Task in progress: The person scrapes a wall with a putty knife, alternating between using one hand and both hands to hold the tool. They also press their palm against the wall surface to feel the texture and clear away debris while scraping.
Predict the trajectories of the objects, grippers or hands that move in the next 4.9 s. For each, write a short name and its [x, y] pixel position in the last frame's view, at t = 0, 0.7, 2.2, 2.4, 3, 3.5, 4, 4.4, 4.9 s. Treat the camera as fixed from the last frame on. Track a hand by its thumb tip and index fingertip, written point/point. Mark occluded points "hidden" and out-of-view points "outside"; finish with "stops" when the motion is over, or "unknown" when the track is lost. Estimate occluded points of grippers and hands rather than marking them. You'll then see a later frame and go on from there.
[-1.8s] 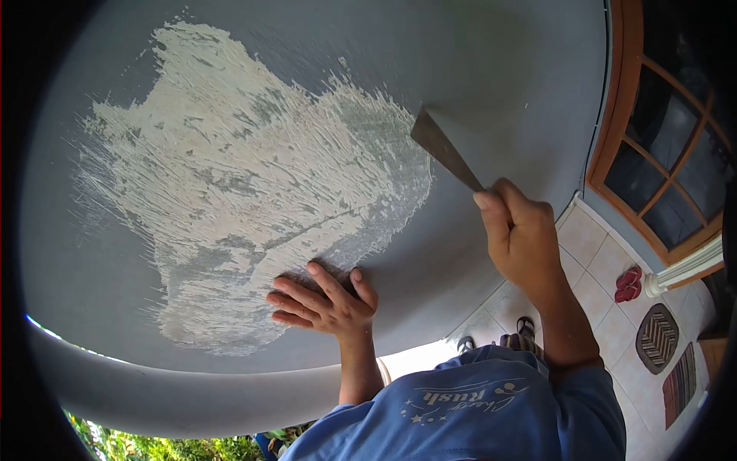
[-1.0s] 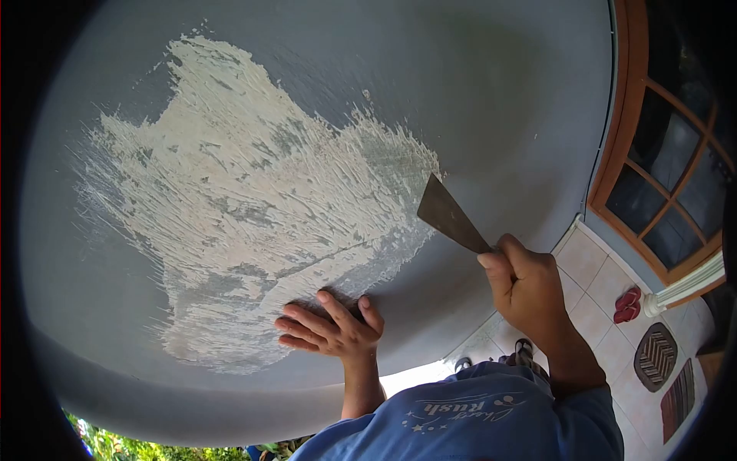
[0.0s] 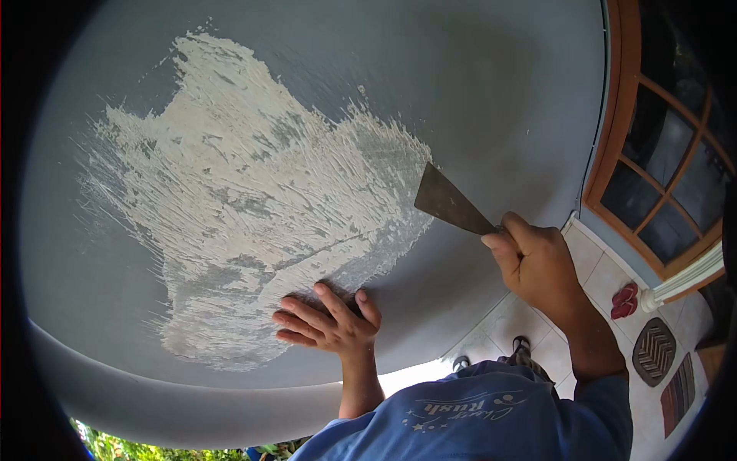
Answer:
metal putty knife with wooden handle: [461, 212] [450, 205] [442, 257] [449, 236] [450, 250] [449, 256] [455, 213] [458, 230] [439, 237]
left hand: [360, 291]/[310, 280] [330, 243]/[258, 215] [464, 298]/[478, 288] [468, 287]/[477, 275] [471, 291]/[486, 286] [467, 289]/[482, 291] [469, 266]/[483, 267] [473, 272]/[486, 270] [460, 279]/[474, 265]
right hand: [484, 235]/[507, 241] [472, 226]/[502, 230] [471, 286]/[457, 309] [474, 270]/[461, 294] [482, 274]/[472, 310] [479, 277]/[468, 310] [486, 253]/[461, 278] [486, 256]/[468, 288] [470, 288]/[451, 281]

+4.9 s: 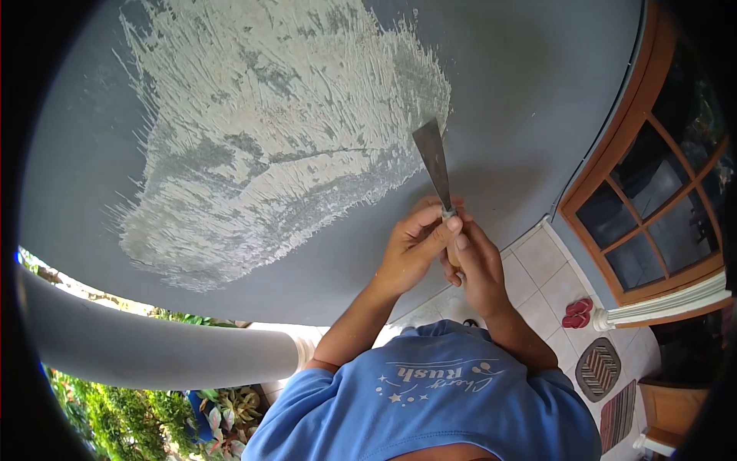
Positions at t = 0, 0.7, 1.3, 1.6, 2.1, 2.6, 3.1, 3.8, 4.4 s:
metal putty knife with wooden handle: [439, 177] [454, 183] [444, 195] [445, 171] [442, 180] [443, 193] [454, 191] [440, 180] [463, 192]
left hand: [452, 221]/[465, 214] [471, 218]/[483, 241] [455, 227]/[468, 248] [448, 207]/[462, 229] [450, 214]/[471, 230] [461, 215]/[488, 234] [473, 220]/[493, 239] [445, 212]/[465, 234] [487, 217]/[500, 238]
right hand: [460, 232]/[440, 223] [474, 249]/[458, 229] [454, 252]/[448, 228] [446, 233]/[440, 213] [458, 240]/[450, 211] [469, 249]/[456, 221] [475, 246]/[462, 236] [445, 238]/[440, 222] [483, 246]/[470, 244]

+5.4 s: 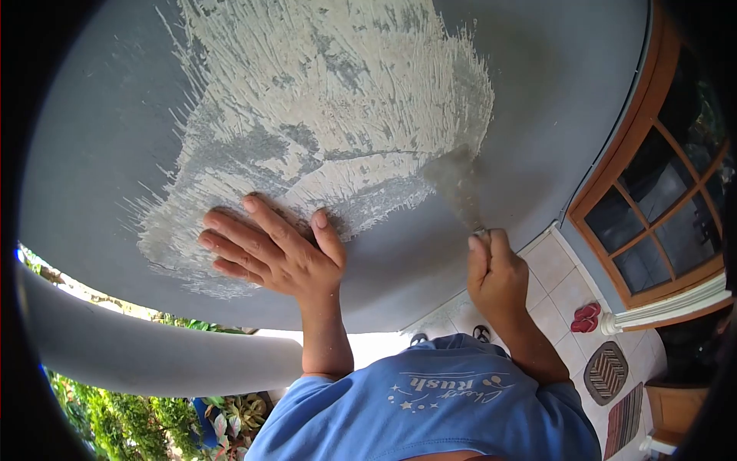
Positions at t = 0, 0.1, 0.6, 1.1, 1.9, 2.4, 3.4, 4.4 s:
metal putty knife with wooden handle: [464, 202] [458, 204] [504, 184] [473, 202] [502, 171] [491, 180] [491, 184] [491, 157]
right hand: [470, 238]/[483, 243] [466, 245]/[480, 247] [506, 223]/[500, 235] [478, 238]/[484, 244] [502, 215]/[499, 226] [493, 221]/[498, 232] [495, 230]/[498, 239] [489, 206]/[486, 220]

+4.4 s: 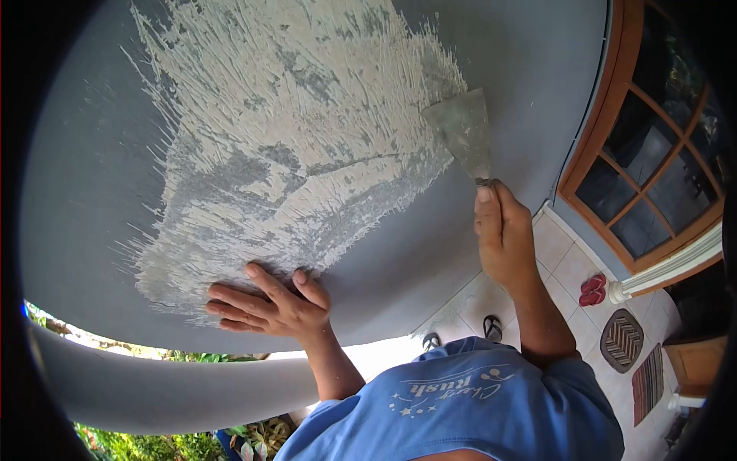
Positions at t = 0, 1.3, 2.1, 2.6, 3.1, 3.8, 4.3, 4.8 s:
metal putty knife with wooden handle: [472, 148] [445, 210] [460, 218] [462, 208] [479, 198] [450, 209] [461, 160] [441, 188]
right hand: [478, 197]/[477, 211] [450, 249]/[456, 257] [479, 251]/[462, 262] [474, 236]/[478, 242] [499, 235]/[501, 221] [472, 240]/[478, 237] [469, 205]/[486, 208] [458, 222]/[478, 226]

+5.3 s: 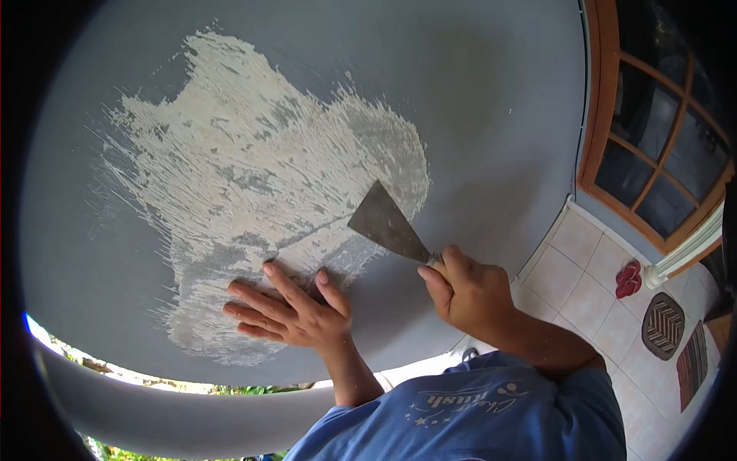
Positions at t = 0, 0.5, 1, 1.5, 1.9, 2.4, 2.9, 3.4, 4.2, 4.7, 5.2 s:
metal putty knife with wooden handle: [401, 236] [410, 197] [411, 218] [408, 232] [403, 217] [418, 233] [423, 193] [440, 172] [433, 185] [442, 158] [430, 178]
right hand: [424, 262]/[448, 263] [424, 242]/[454, 242] [420, 260]/[444, 261] [420, 267]/[446, 270] [419, 262]/[445, 258] [451, 271]/[462, 247] [450, 230]/[454, 213] [471, 211]/[478, 201] [463, 214]/[473, 201] [478, 191]/[491, 179] [462, 204]/[469, 196]

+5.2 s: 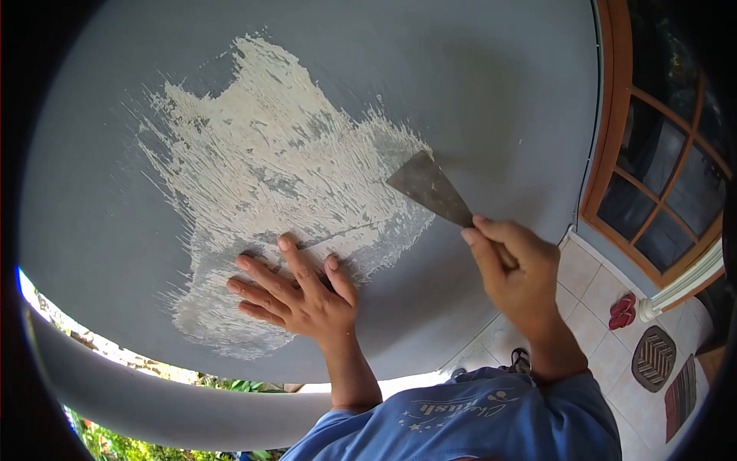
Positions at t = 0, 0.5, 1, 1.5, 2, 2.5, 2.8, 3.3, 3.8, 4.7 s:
metal putty knife with wooden handle: [443, 199] [425, 161] [444, 210] [442, 179] [451, 209] [446, 199] [445, 210] [433, 167] [440, 223] [423, 149]
right hand: [470, 225]/[477, 219] [451, 202]/[461, 189] [465, 247]/[477, 232] [466, 222]/[475, 212] [475, 238]/[482, 233] [464, 232]/[473, 223] [475, 236]/[480, 233] [464, 205]/[472, 188] [467, 249]/[473, 227] [462, 190]/[466, 165]

